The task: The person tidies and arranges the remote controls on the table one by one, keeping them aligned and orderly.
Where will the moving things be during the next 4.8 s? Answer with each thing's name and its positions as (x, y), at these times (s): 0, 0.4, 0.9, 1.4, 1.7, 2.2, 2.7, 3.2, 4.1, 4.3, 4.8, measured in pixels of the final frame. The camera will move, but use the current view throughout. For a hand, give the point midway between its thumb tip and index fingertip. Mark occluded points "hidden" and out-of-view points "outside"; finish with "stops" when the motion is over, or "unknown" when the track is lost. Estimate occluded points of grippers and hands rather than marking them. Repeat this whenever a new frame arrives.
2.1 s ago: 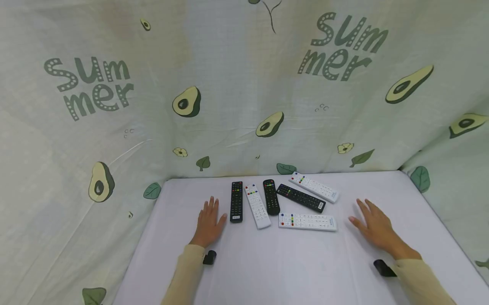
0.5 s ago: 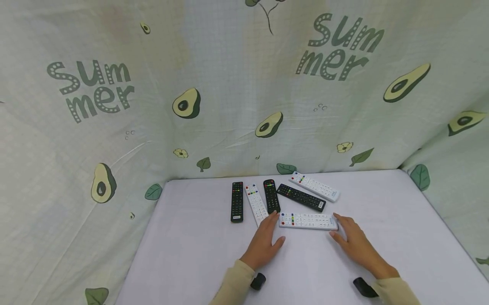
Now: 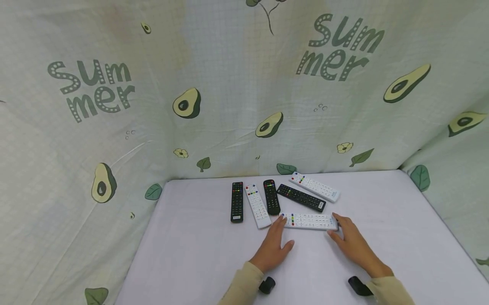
white remote control: (309, 221) (309, 222) (309, 225) (309, 229) (304, 232) (289, 244) (272, 252) (254, 257) (235, 261) (233, 263) (229, 264)
left hand: (292, 232) (294, 232) (295, 232) (292, 231) (281, 227) (263, 226) (254, 227) (242, 228) (227, 232) (226, 233) (223, 233)
right hand: (334, 226) (335, 226) (337, 228) (338, 232) (332, 240) (312, 256) (290, 273) (270, 280) (245, 286) (241, 286) (236, 286)

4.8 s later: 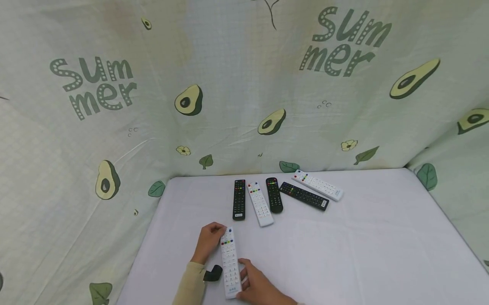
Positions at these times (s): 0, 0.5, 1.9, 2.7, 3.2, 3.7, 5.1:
long black remote control with white sticker: (304, 196) (304, 196) (304, 196) (304, 196) (304, 196) (308, 200) (315, 213)
left hand: (225, 231) (224, 232) (253, 218) (282, 220) (290, 211) (291, 205) (294, 208)
right hand: (238, 284) (236, 285) (329, 217) (333, 203) (332, 205) (337, 209) (345, 223)

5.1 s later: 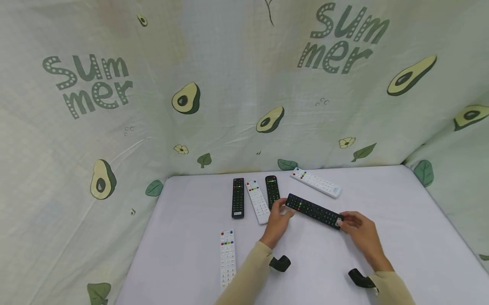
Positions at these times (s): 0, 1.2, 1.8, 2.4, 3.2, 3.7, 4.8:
long black remote control with white sticker: (314, 211) (275, 241) (261, 252) (254, 257) (253, 260) (251, 241) (251, 241)
left hand: (293, 206) (258, 217) (251, 224) (249, 226) (252, 229) (254, 224) (294, 212)
right hand: (343, 221) (293, 264) (271, 275) (261, 276) (260, 279) (281, 259) (352, 196)

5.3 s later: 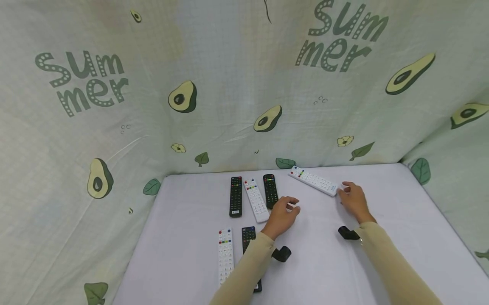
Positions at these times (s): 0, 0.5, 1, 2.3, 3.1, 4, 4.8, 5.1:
white remote control: (314, 181) (314, 181) (314, 185) (320, 196) (311, 212) (294, 239) (282, 257) (279, 259)
left hand: (302, 207) (302, 198) (299, 191) (302, 194) (289, 202) (274, 213) (272, 225) (272, 227)
right hand: (347, 188) (343, 189) (344, 192) (349, 201) (344, 220) (315, 259) (296, 281) (291, 281)

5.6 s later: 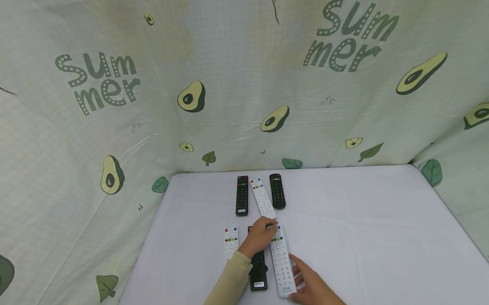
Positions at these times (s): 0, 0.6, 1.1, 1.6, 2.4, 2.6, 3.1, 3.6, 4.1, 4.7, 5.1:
rounded black remote control: (277, 191) (277, 191) (277, 191) (277, 191) (277, 191) (277, 191) (274, 190) (275, 189) (276, 190) (284, 198) (295, 214)
left hand: (279, 228) (282, 229) (281, 229) (279, 218) (271, 191) (271, 189) (266, 181) (264, 175) (262, 176) (265, 185) (274, 200)
right hand: (292, 281) (293, 282) (292, 281) (298, 243) (286, 201) (286, 202) (289, 205) (290, 206) (291, 208) (303, 213) (316, 228)

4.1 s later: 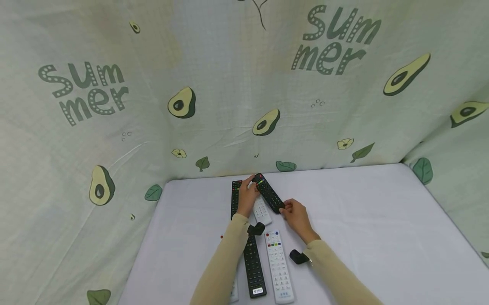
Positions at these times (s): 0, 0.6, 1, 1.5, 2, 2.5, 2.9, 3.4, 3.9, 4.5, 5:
rounded black remote control: (269, 193) (277, 201) (289, 217) (296, 227) (299, 235) (299, 243) (299, 248) (299, 251) (301, 254) stops
left hand: (255, 180) (258, 188) (267, 203) (275, 213) (280, 216) (287, 220) (285, 219) (291, 222) (295, 228) (296, 229) (278, 217)
right hand: (285, 210) (297, 216) (310, 229) (320, 239) (320, 253) (315, 265) (313, 270) (312, 273) (314, 275) (314, 272) (299, 242)

